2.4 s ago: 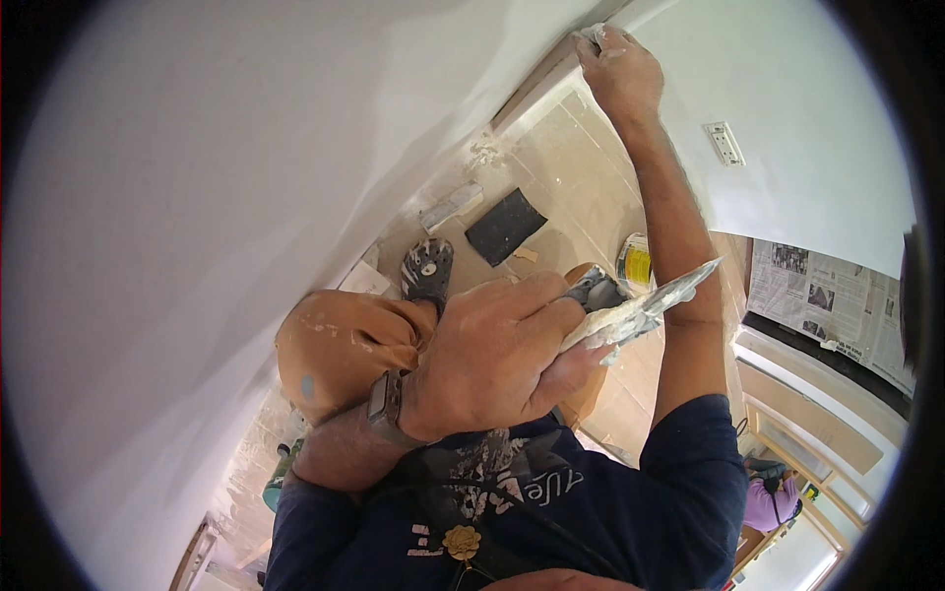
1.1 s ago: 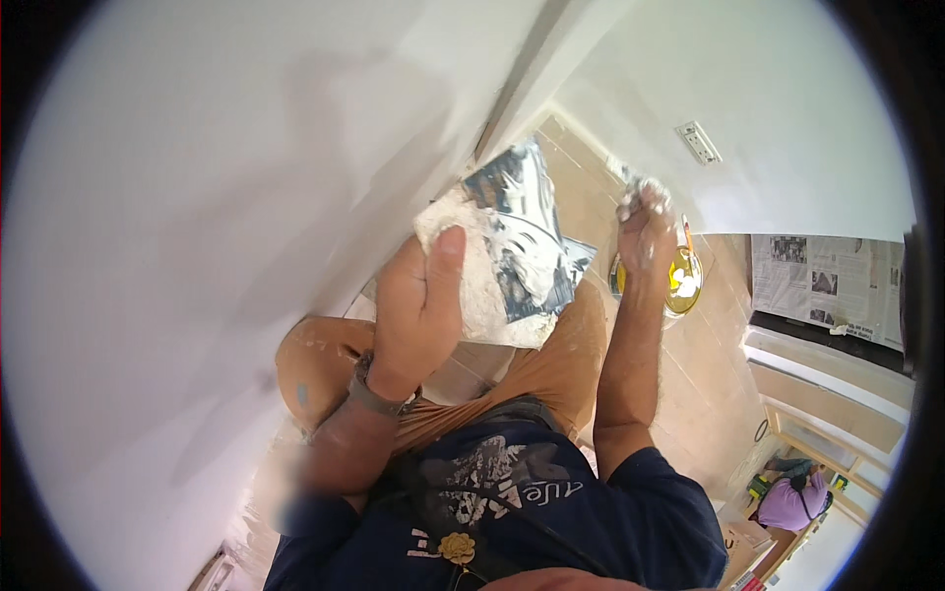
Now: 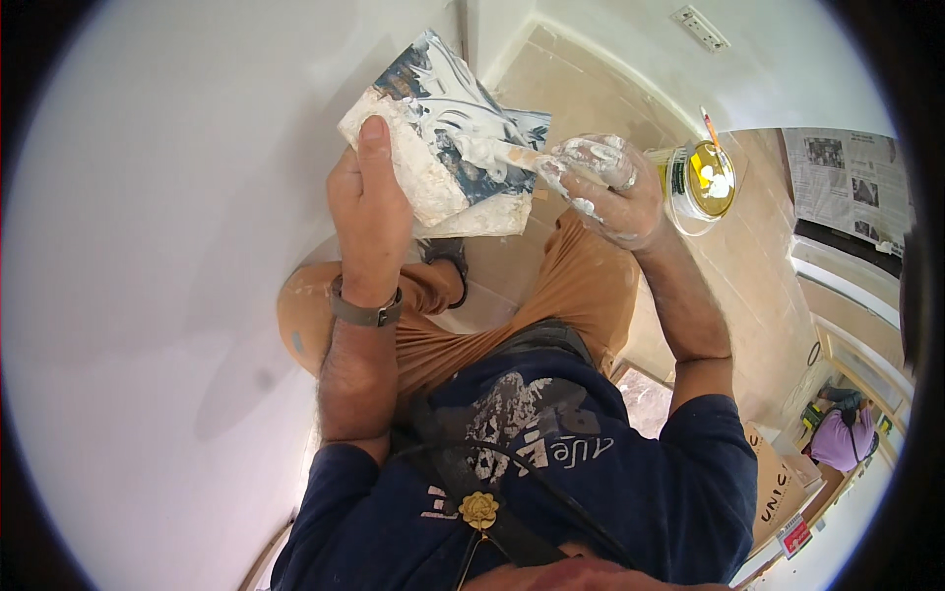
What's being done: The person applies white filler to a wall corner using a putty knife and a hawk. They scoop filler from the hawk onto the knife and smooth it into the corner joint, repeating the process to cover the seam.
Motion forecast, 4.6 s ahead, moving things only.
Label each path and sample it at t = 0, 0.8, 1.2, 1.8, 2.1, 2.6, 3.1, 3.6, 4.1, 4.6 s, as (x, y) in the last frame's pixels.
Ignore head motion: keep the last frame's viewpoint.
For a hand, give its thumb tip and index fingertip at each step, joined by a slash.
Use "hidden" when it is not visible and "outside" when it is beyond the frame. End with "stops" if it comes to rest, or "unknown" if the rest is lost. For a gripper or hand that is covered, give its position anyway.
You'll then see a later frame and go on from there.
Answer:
wide steel filler blade with white crusted grip: (436, 130) (440, 134) (453, 129) (449, 133) (445, 127) (364, 141) (380, 205) (403, 243) (413, 256) (415, 253)
wide steel filler blade with white crusted grip: (502, 185) (495, 179) (491, 205) (493, 222) (493, 217) (446, 179) (425, 251) (364, 221) (376, 233) (375, 225)
narrow filler-covered putty knife: (529, 158) (497, 160) (499, 138) (528, 116) (532, 123) (575, 89) (478, 76) (468, 60) (470, 52) (469, 50)
left hand: (366, 120)/(407, 119) (408, 133)/(422, 135) (424, 141)/(429, 132) (396, 132)/(424, 129) (387, 127)/(422, 129) (302, 152)/(336, 163) (339, 210)/(355, 195) (365, 267)/(366, 252) (356, 280)/(368, 255) (371, 275)/(377, 255)
right hand: (567, 188)/(557, 170) (529, 192)/(523, 169) (524, 177)/(523, 155) (543, 143)/(549, 124) (549, 156)/(562, 138) (580, 116)/(589, 103) (480, 83)/(484, 77) (466, 67)/(475, 64) (472, 60)/(475, 61) (462, 55)/(469, 49)

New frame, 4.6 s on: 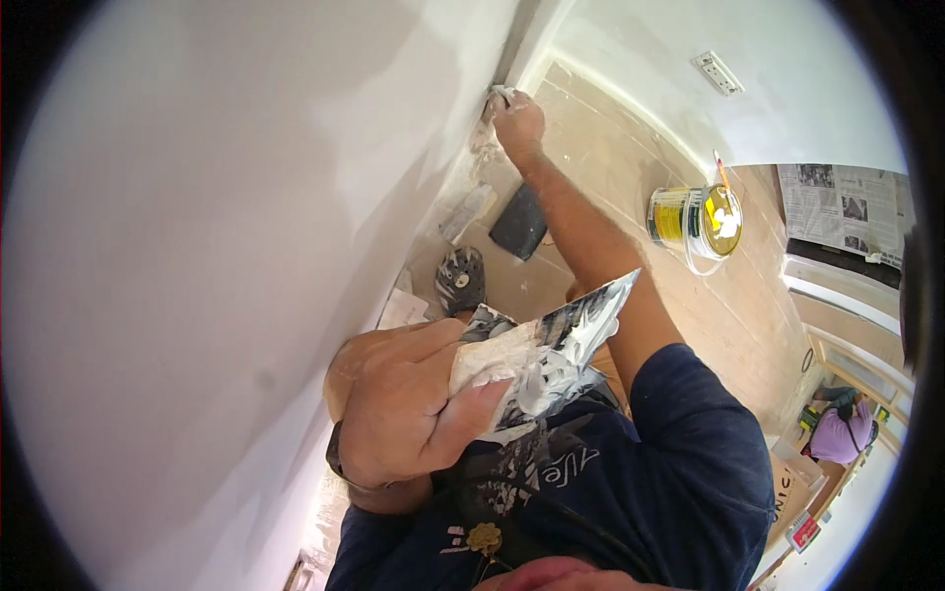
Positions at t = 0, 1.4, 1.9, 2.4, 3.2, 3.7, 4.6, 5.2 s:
wide steel filler blade with white crusted grip: (539, 359) (533, 360) (537, 360) (537, 350) (530, 348) (534, 349) (525, 323) (505, 242)
wide steel filler blade with white crusted grip: (489, 327) (487, 340) (489, 338) (490, 332) (481, 334) (489, 336) (571, 352) (560, 294)
narrow filler-covered putty knife: (499, 93) (484, 115) (485, 97) (481, 127) (476, 134) (481, 115) (538, 125) (592, 202)
left hand: (496, 385)/(489, 357) (481, 384)/(485, 354) (481, 385)/(487, 356) (486, 380)/(490, 352) (483, 379)/(477, 355) (497, 374)/(483, 360) (481, 342)/(479, 313) (458, 230)/(475, 234)
right hand: (493, 98)/(498, 91) (485, 113)/(484, 112) (490, 90)/(491, 89) (485, 122)/(484, 123) (478, 130)/(478, 130) (482, 109)/(483, 109) (524, 145)/(528, 132) (606, 221)/(602, 194)

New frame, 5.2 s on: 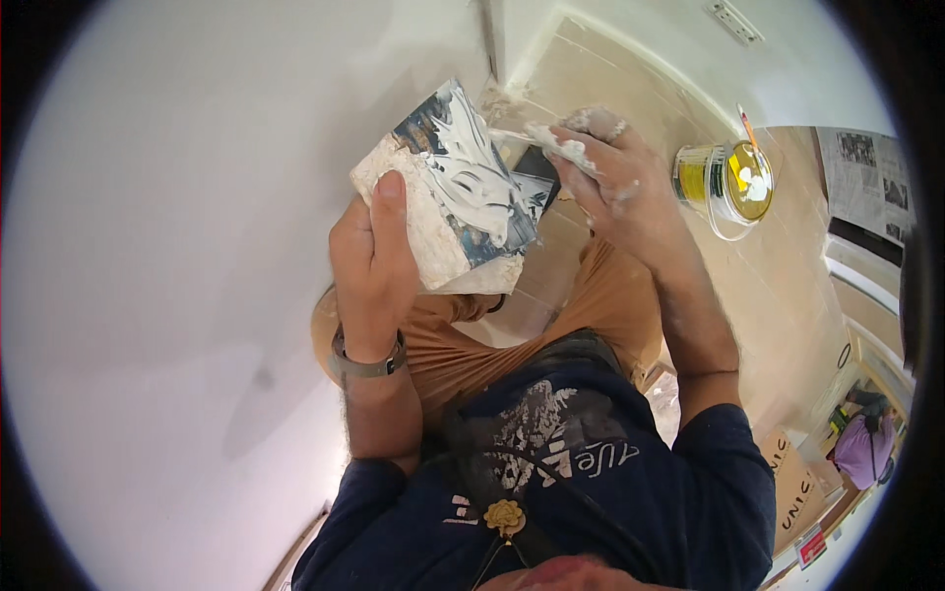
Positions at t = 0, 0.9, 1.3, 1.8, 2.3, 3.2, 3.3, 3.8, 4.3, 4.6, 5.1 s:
wide steel filler blade with white crusted grip: (443, 185) (552, 200) (553, 198) (366, 148) (374, 179) (377, 183) (376, 184) (369, 188) (381, 212) (426, 198) (440, 163)
wide steel filler blade with white crusted grip: (505, 236) (625, 146) (657, 123) (547, 94) (502, 52) (498, 38) (494, 27) (508, 93) (503, 70) (490, 113) outside
narrow filler-covered putty knife: (543, 140) (625, 224) (604, 160) (578, 98) (530, 69) (521, 46) (521, 40) (530, 100) (522, 80) (516, 118) outside
left hand: (385, 176)/(420, 179) (484, 194)/(512, 184) (496, 188)/(531, 188) (329, 219)/(322, 171) (301, 248)/(302, 188) (300, 252)/(304, 187) unknown
right hand: (562, 160)/(554, 131) (616, 218)/(592, 191) (694, 151)/(682, 128) (557, 120)/(559, 104) (516, 83)/(515, 72) (506, 59)/(513, 50) (507, 53)/(513, 43) (516, 113)/(517, 106) (507, 91)/(513, 85) (512, 126)/(507, 117) outside

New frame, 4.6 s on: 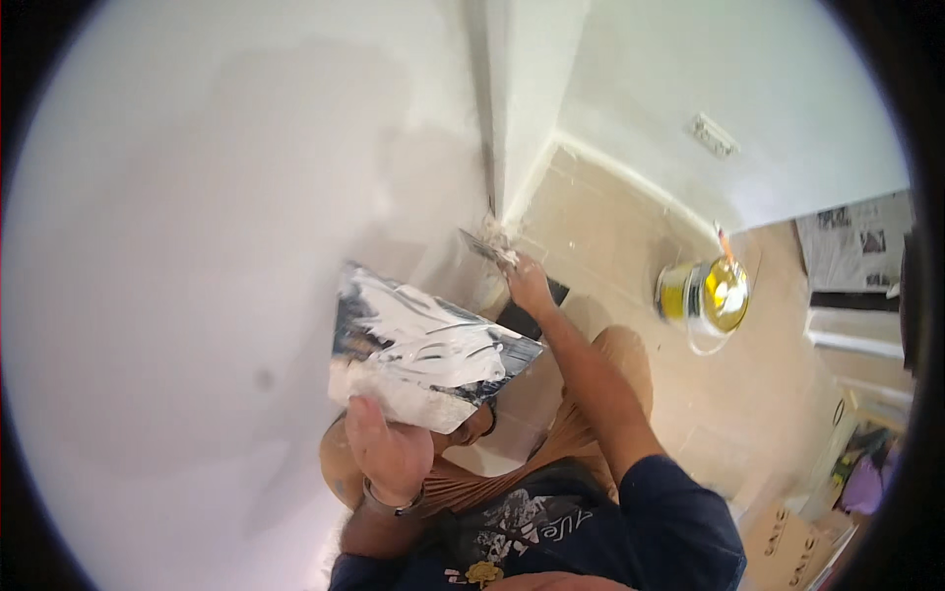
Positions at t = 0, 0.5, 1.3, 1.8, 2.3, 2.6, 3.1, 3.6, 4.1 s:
wide steel filler blade with white crusted grip: (421, 349) (433, 326) (428, 322) (443, 318) (414, 296) (443, 308) (499, 315) (479, 317) (481, 327)
wide steel filler blade with white crusted grip: (484, 248) (507, 89) outside outside (585, 135) (564, 297) (569, 271) (630, 302) (567, 297)
narrow filler-covered putty knife: (508, 254) (551, 87) outside hidden hidden hidden hidden (693, 309) (607, 319)
left hand: (346, 398)/(358, 345) (375, 348)/(392, 305) (368, 335)/(403, 287) (376, 329)/(411, 289) (361, 320)/(377, 284) (429, 352)/(430, 317) (497, 348)/(499, 298) (433, 325)/(465, 298) (421, 327)/(466, 296)
right hand: (503, 262)/(499, 253) (524, 126)/(525, 109) outside outside (627, 190)/(619, 161) (602, 292)/(590, 282) (608, 264)/(592, 249) (639, 350)/(637, 330) (610, 335)/(594, 311)

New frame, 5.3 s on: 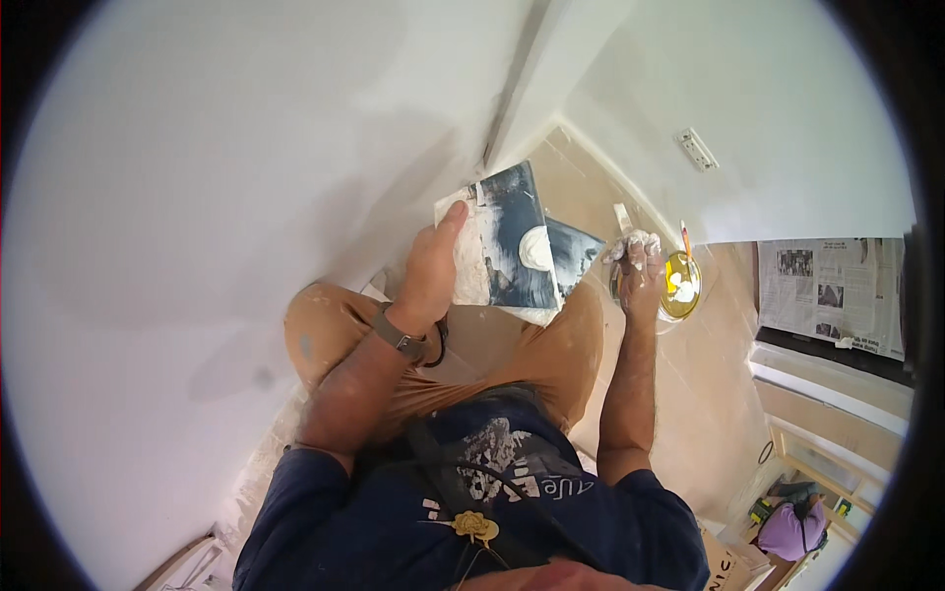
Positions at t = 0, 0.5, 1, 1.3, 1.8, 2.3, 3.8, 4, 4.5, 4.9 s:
wide steel filler blade with white crusted grip: (499, 241) (485, 224) (482, 218) (484, 218) (483, 213) (496, 212) (401, 237) hidden hidden hidden
wide steel filler blade with white crusted grip: (565, 263) (535, 268) (499, 276) (493, 273) (493, 268) (480, 205) (473, 240) hidden hidden hidden
narrow filler-covered putty knife: (628, 233) (619, 217) (553, 231) (547, 226) (543, 223) (544, 226) (481, 179) (495, 184) (482, 175) (472, 166)
left hand: (459, 206)/(490, 217) (445, 195)/(476, 209) (459, 209)/(465, 207) (467, 213)/(471, 212) (466, 215)/(471, 215) (486, 239)/(472, 238) (347, 266)/(352, 236) unknown
right hand: (633, 241)/(624, 243) (618, 233)/(617, 218) (564, 246)/(562, 224) (560, 243)/(558, 223) (557, 246)/(555, 229) (545, 246)/(549, 227) (477, 183)/(473, 183) (475, 189)/(477, 188) (474, 179)/(472, 183) (474, 170)/(473, 172)

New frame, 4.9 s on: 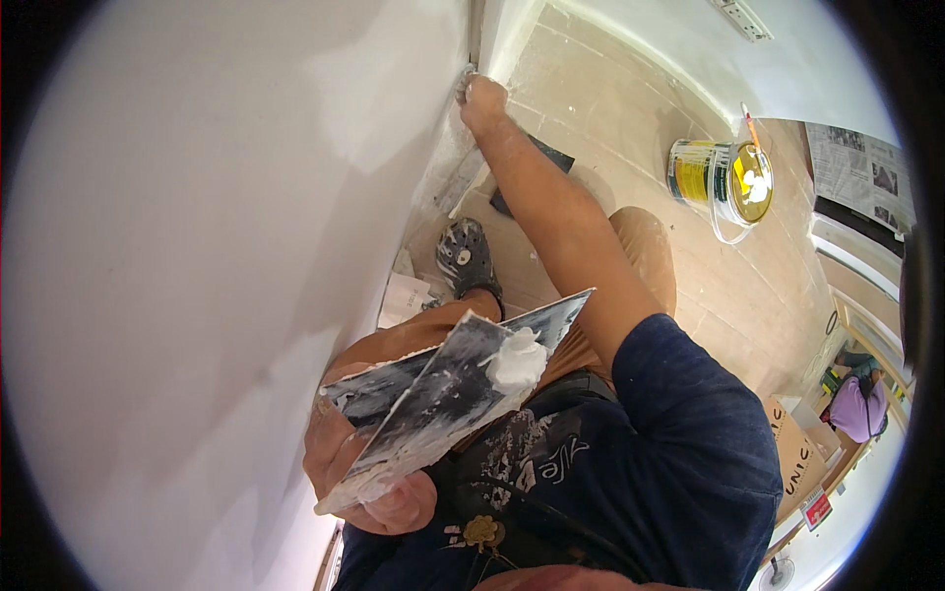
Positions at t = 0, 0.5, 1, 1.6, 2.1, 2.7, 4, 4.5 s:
narrow filler-covered putty knife: (468, 80) (494, 88) (475, 72) (467, 74) (484, 75) (487, 80) (572, 222) (576, 234)
right hand: (472, 84)/(472, 86) (480, 97)/(481, 95) (481, 73)/(481, 71) (475, 67)/(474, 66) (485, 68)/(485, 67) (480, 74)/(478, 75) (613, 239)/(593, 230) (608, 237)/(589, 237)

